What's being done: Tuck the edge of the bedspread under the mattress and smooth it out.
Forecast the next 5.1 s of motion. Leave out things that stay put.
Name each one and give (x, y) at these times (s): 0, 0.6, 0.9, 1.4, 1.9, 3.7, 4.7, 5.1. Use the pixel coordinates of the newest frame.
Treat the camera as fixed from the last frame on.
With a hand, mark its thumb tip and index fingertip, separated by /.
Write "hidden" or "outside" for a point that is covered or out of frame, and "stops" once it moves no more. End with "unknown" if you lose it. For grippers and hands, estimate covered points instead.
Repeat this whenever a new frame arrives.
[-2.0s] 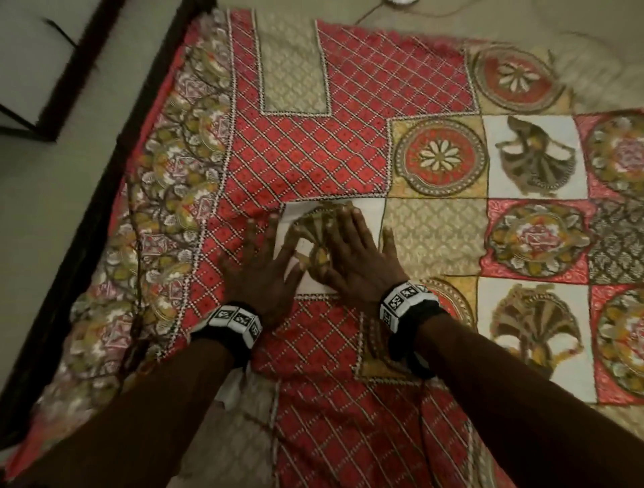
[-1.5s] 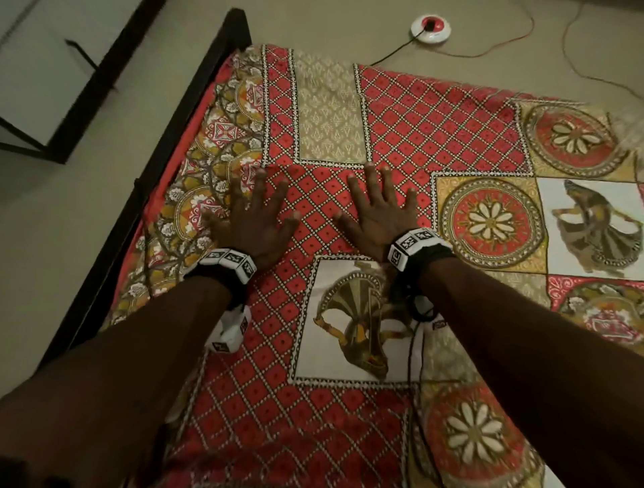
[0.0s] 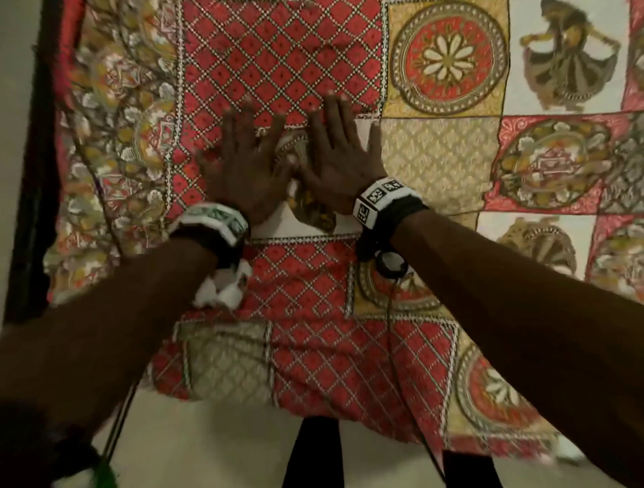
red and gold patterned bedspread: (423, 176) (392, 253) (380, 256) (377, 254) (347, 241) (474, 222) (542, 215) (608, 194)
left hand: (287, 163)/(270, 126) (282, 426)/(284, 379) (231, 408)/(244, 390) (224, 482)/(241, 463) (109, 386)/(107, 382) (289, 397)/(270, 370) (442, 469)/(449, 447) (563, 472)/(541, 449)
right hand: (296, 158)/(314, 112) (326, 423)/(324, 370) (329, 435)/(323, 409) (321, 478)/(308, 445) (179, 424)/(169, 393) (293, 397)/(293, 360) (499, 486)/(500, 463) (586, 473)/(580, 451)

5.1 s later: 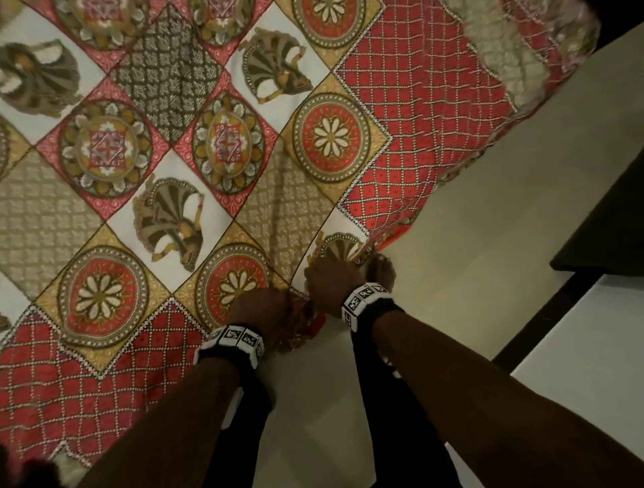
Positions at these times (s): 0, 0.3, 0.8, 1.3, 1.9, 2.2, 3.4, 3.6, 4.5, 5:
red and gold patterned bedspread: (186, 116) (212, 102) (280, 89) (337, 45) (370, 27) (366, 25) (165, 77) stops
left hand: (293, 301)/(284, 299) (362, 226)/(354, 215) (413, 198)/(408, 188) (487, 129)/(474, 128) (551, 74)/(549, 60) (554, 73)/(559, 63) (227, 144)/(215, 97) (105, 203)/(83, 146) outside outside
right hand: (312, 285)/(314, 273) (384, 203)/(386, 208) (445, 154)/(447, 150) (505, 101)/(511, 100) (567, 47)/(572, 39) (579, 39)/(580, 37) (305, 129)/(321, 115) (192, 186)/(217, 164) outside outside

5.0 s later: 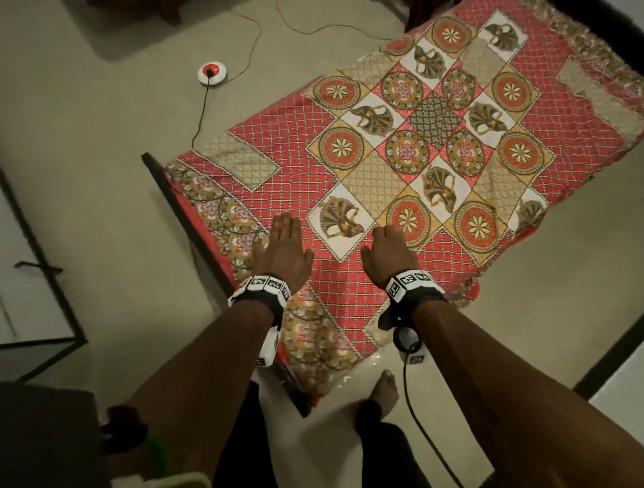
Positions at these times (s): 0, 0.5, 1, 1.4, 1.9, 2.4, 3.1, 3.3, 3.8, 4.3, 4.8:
red and gold patterned bedspread: (434, 120) (434, 120) (434, 120) (434, 120) (434, 120) (434, 120) (429, 115) (430, 128) (431, 108) (429, 120) (427, 155)
left hand: (287, 244)/(270, 214) (132, 219)/(122, 191) (86, 113)/(83, 91) (78, 13)/outside outside outside (376, 23)/(389, 32) (384, 35)/(391, 45) (371, 20)/(373, 30) (396, 33)/(399, 41) (404, 98)/(420, 108)
right hand: (341, 244)/(355, 232) (194, 218)/(217, 210) (153, 121)/(179, 120) (136, 38)/(161, 41) outside outside (371, 28)/(377, 38) (373, 43)/(385, 50) (366, 29)/(370, 32) (393, 47)/(398, 56) (402, 99)/(409, 116)

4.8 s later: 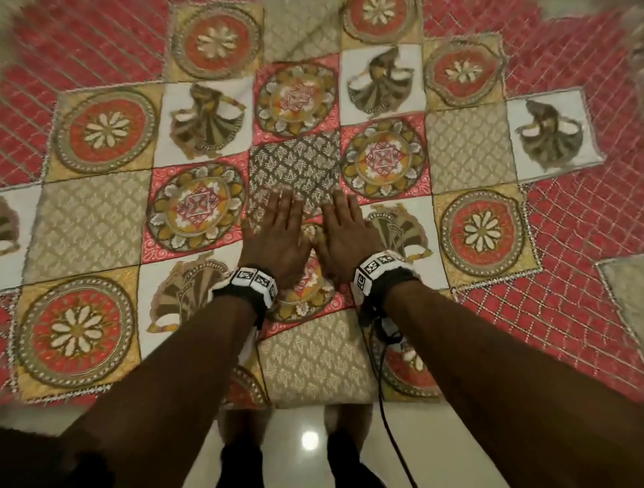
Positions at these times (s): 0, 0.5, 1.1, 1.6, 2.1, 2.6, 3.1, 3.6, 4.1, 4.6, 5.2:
red and gold patterned bedspread: (295, 174) (288, 179) (293, 184) (307, 186) (312, 189) (294, 188) (280, 191) (280, 191) (292, 187) (293, 195) (308, 192)
left hand: (312, 235)/(299, 201) (384, 325)/(391, 301) (393, 333)/(395, 309) (414, 398)/(411, 375) (375, 411)/(368, 396) (322, 425)/(322, 406) (165, 403)/(189, 365) (169, 406)/(180, 383) (267, 176)/(249, 141) (266, 78)/(253, 73) (344, 107)/(323, 78)
right hand: (317, 236)/(328, 202) (402, 315)/(403, 294) (409, 324)/(401, 307) (455, 393)/(441, 373) (445, 409)/(441, 379) (384, 376)/(383, 361) (253, 393)/(259, 380) (233, 378)/(241, 364) (288, 217)/(306, 184) (309, 124)/(326, 90) (410, 139)/(439, 108)

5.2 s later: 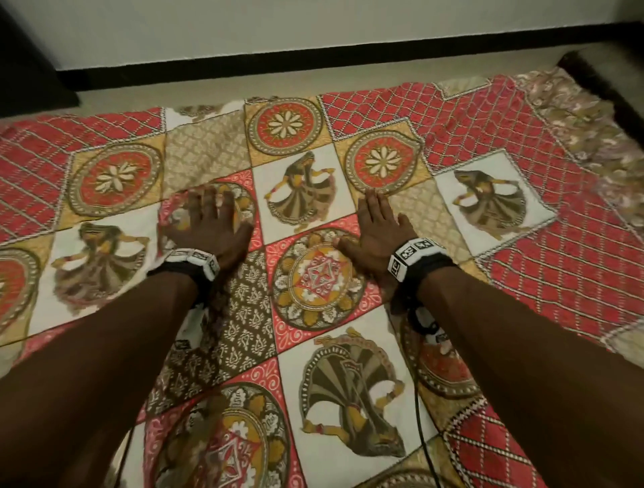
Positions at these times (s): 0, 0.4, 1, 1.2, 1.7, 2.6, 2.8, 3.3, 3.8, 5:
red and gold patterned bedspread: (226, 327) (282, 294) (348, 297) (367, 295) (445, 270) (541, 246) (553, 243) (627, 264) outside outside
left hand: (259, 220)/(236, 193) (405, 224)/(384, 192) (440, 225)/(416, 197) (455, 230)/(427, 201) (528, 245)/(485, 210) outside outside outside outside outside
right hand: (338, 239)/(364, 199) (415, 229)/(424, 197) (463, 217)/(452, 207) (474, 225)/(462, 209) (533, 250)/(514, 223) outside/(631, 185) outside/(643, 186) outside outside outside

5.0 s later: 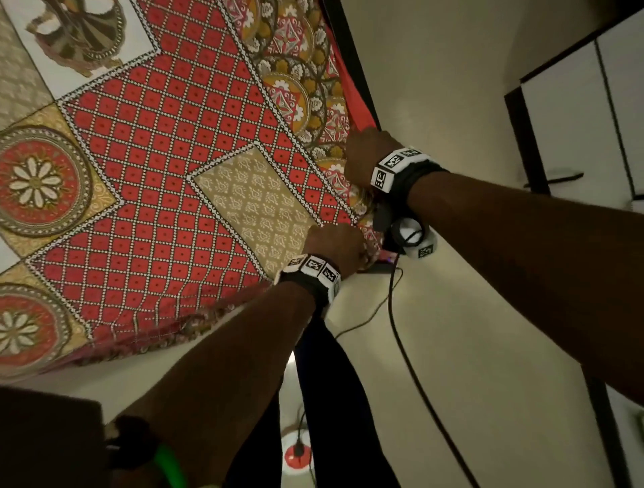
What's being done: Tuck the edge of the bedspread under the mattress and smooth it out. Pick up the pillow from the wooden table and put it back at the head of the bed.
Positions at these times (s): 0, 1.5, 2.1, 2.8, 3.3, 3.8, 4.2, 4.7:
red and gold patterned bedspread: (141, 166) (208, 108) (100, 51) stops
left hand: (362, 245)/(349, 238) (358, 198)/(367, 160) (503, 182)/(504, 81) unknown
right hand: (352, 164)/(354, 157) (359, 165)/(356, 174) outside/(622, 194) unknown

